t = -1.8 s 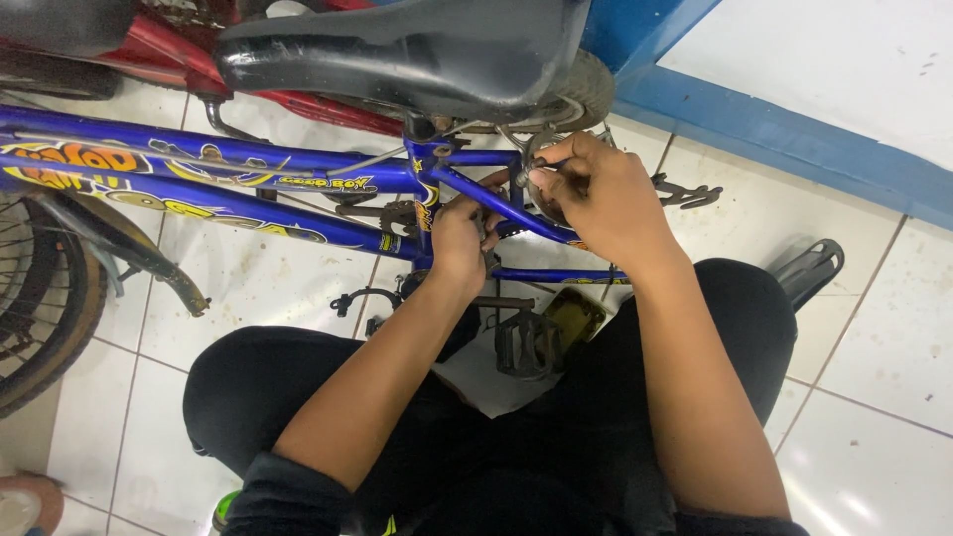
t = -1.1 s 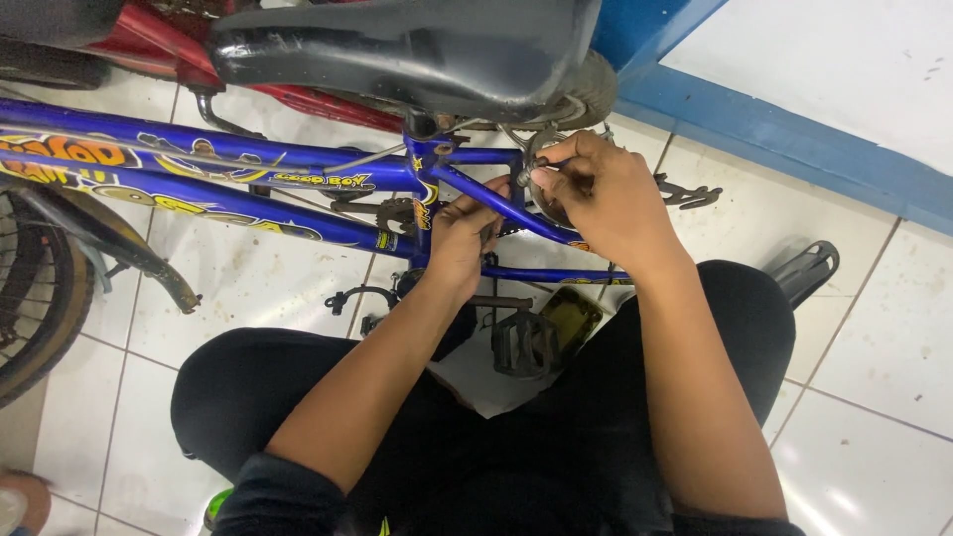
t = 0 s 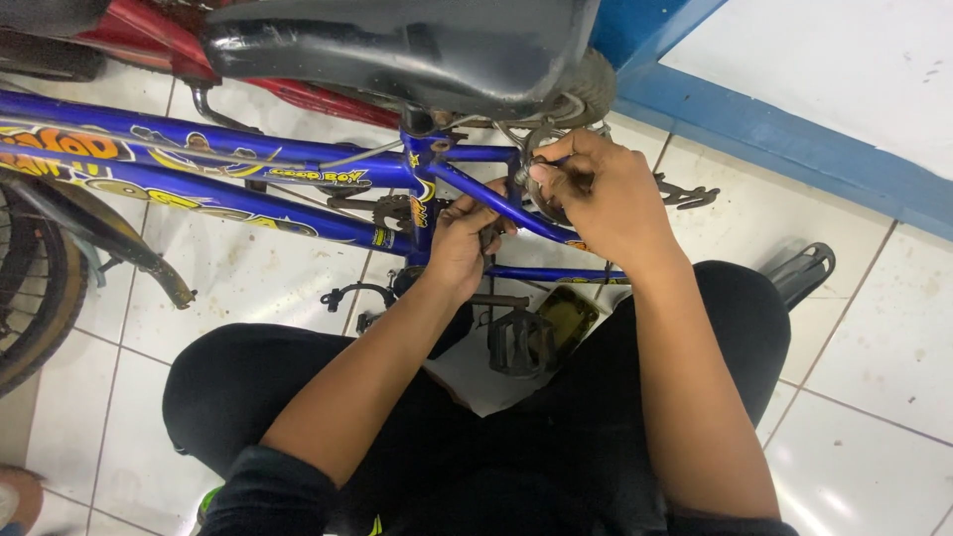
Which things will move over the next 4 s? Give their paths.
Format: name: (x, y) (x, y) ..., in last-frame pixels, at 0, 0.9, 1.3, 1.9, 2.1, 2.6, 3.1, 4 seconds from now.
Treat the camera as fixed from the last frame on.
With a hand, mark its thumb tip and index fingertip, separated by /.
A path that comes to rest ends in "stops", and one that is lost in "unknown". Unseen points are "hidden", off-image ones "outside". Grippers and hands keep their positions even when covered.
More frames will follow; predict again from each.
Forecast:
left hand: (503, 202)/(505, 187) (504, 209)/(498, 182) (492, 197)/(496, 177) (506, 192)/(510, 198) (503, 190)/(509, 187) (501, 174)/(506, 164) (494, 181)/(505, 205) (497, 173)/(509, 211)

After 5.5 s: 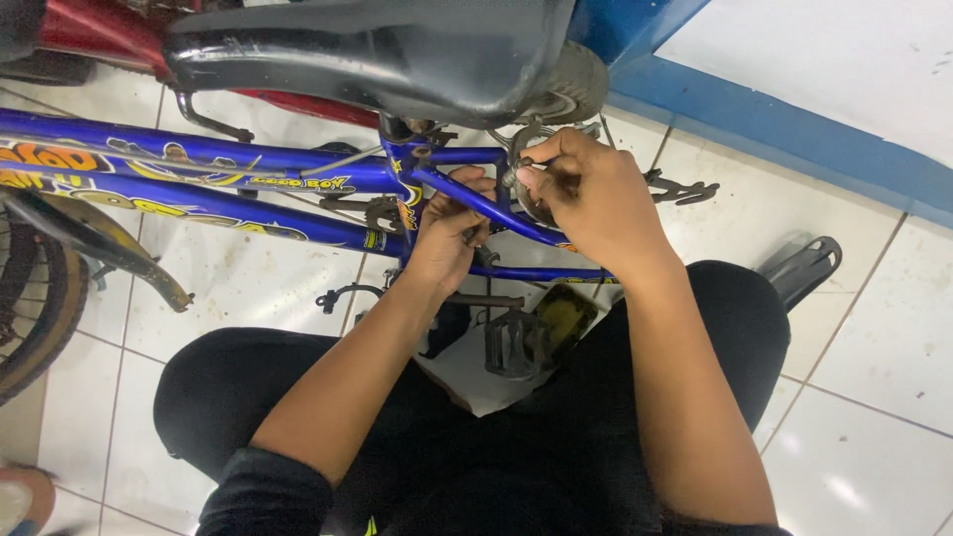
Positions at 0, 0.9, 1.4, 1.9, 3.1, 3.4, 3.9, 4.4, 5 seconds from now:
left hand: (491, 205)/(481, 175) (489, 177)/(497, 214) (493, 194)/(489, 206) (497, 177)/(482, 209) (499, 201)/(494, 203) (509, 217)/(512, 198) (489, 186)/(505, 200) (482, 176)/(502, 201) (491, 176)/(503, 226)

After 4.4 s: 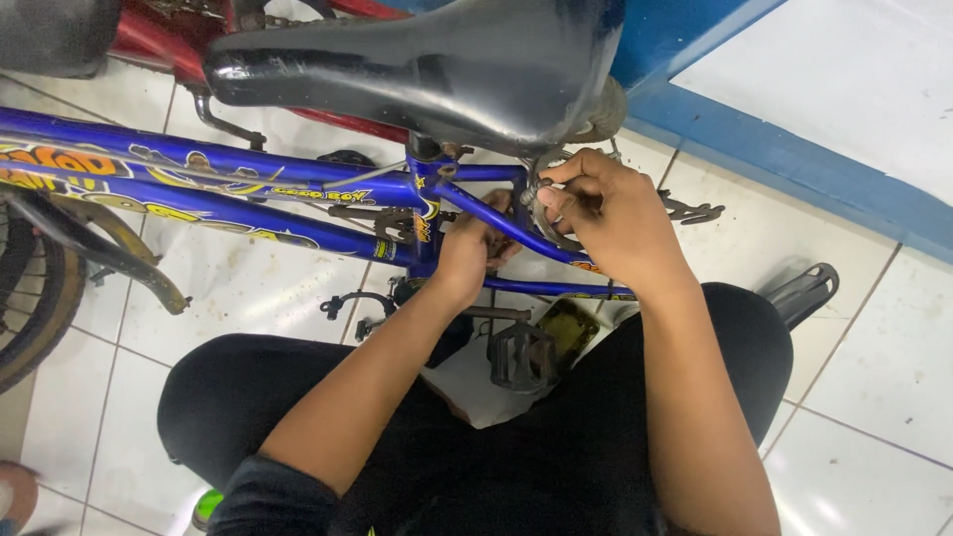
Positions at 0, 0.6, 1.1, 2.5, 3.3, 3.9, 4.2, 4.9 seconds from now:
small metal nut: hidden hidden hidden hidden (474, 262) (500, 240) hidden hidden
left hand: (500, 194)/(518, 219) (512, 196)/(521, 245) (508, 208)/(517, 220) (485, 207)/(505, 215) (473, 269)/(466, 268) (499, 240)/(498, 230) (502, 220)/(499, 221) (499, 204)/(512, 205)

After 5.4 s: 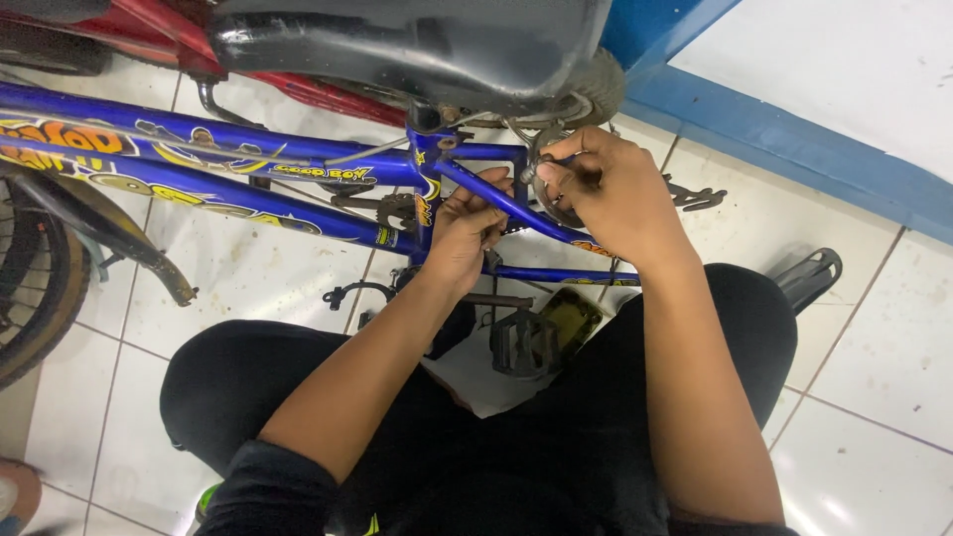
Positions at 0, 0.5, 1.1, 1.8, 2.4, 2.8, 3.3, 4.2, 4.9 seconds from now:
left hand: (513, 206)/(505, 173) (510, 189)/(514, 177) (511, 186)/(524, 218) (511, 205)/(507, 201) (511, 199)/(508, 200) (510, 194)/(509, 198) (514, 180)/(508, 206) (513, 179)/(507, 209) (509, 169)/(513, 206)

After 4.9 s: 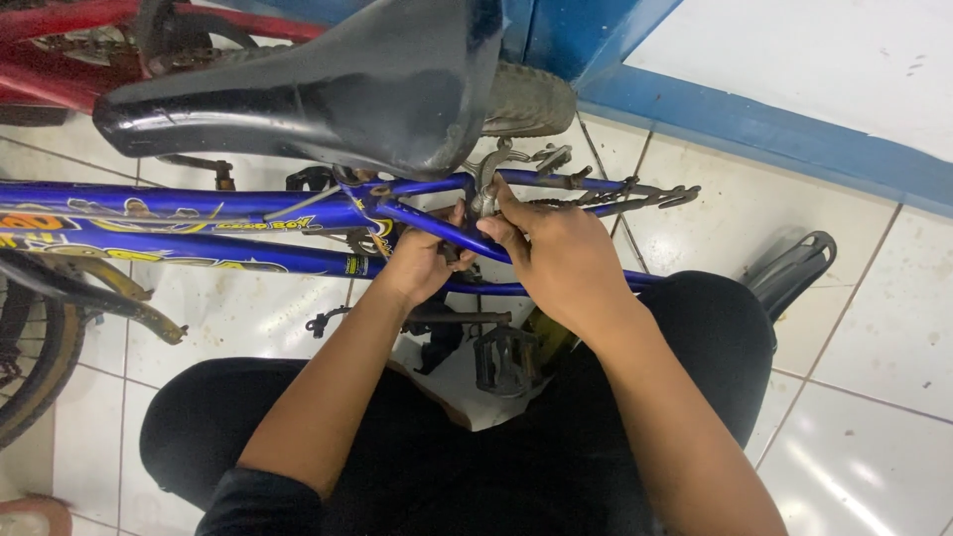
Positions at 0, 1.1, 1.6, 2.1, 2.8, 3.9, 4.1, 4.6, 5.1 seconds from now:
metal brake caliper: (488, 185) (487, 190) (483, 190) (479, 193) (477, 194) (483, 199) (480, 201) (475, 197) (469, 196)
small silver wrench: hidden hidden hidden hidden (451, 297) (435, 362) (439, 322) (446, 278) (413, 283)
left hand: (461, 199)/(470, 236) (467, 206)/(462, 231) (470, 207)/(462, 230) (447, 198)/(461, 221) (457, 244)/(466, 261) (433, 335)/(461, 343) (441, 287)/(458, 274) (458, 239)/(474, 229) (442, 243)/(450, 241)
right hand: (493, 227)/(495, 202) (484, 239)/(493, 204) (484, 239)/(493, 205) (481, 241)/(495, 204) (480, 231)/(495, 193) (479, 244)/(494, 178) (479, 252)/(487, 183) (479, 242)/(483, 180) (473, 241)/(475, 183)

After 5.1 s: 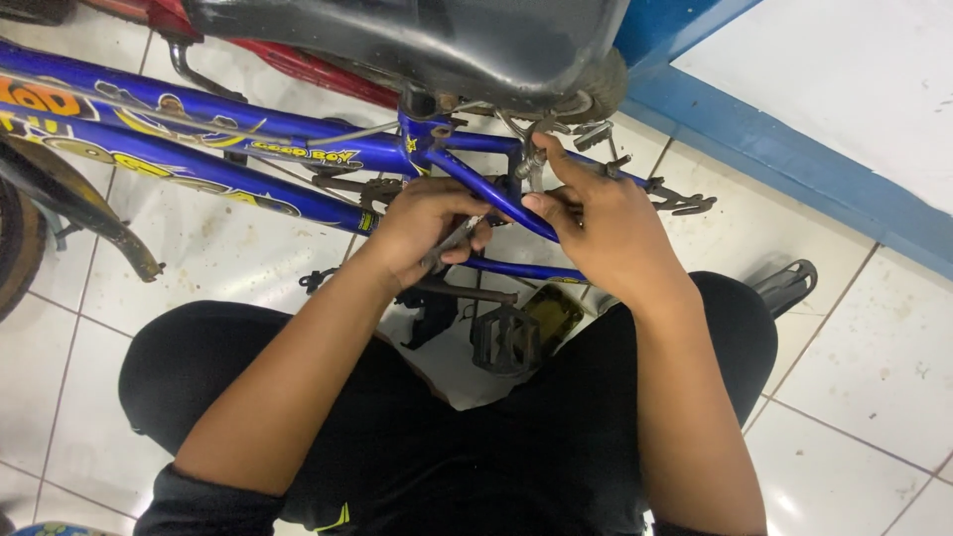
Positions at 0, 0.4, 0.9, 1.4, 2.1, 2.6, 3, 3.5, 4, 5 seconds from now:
small silver wrench: (453, 240) (452, 238) (498, 244) (494, 240) (490, 233) (447, 226) (502, 236) (497, 235) (492, 233) (452, 234)
left hand: (490, 203)/(495, 203) (467, 229)/(494, 212) (499, 240)/(522, 216) (568, 222)/(562, 172) (492, 223)/(495, 202) (474, 216)/(493, 200) (507, 231)/(525, 216) (536, 239)/(511, 197) (492, 230)/(494, 197) (486, 214)/(503, 197)
right hand: (532, 201)/(538, 145) (532, 198)/(543, 138) (529, 197)/(540, 141) (521, 213)/(542, 148) (531, 203)/(543, 144) (528, 203)/(539, 144) (525, 200)/(543, 142) (517, 201)/(542, 147) (527, 219)/(550, 155) (565, 267)/(549, 189)

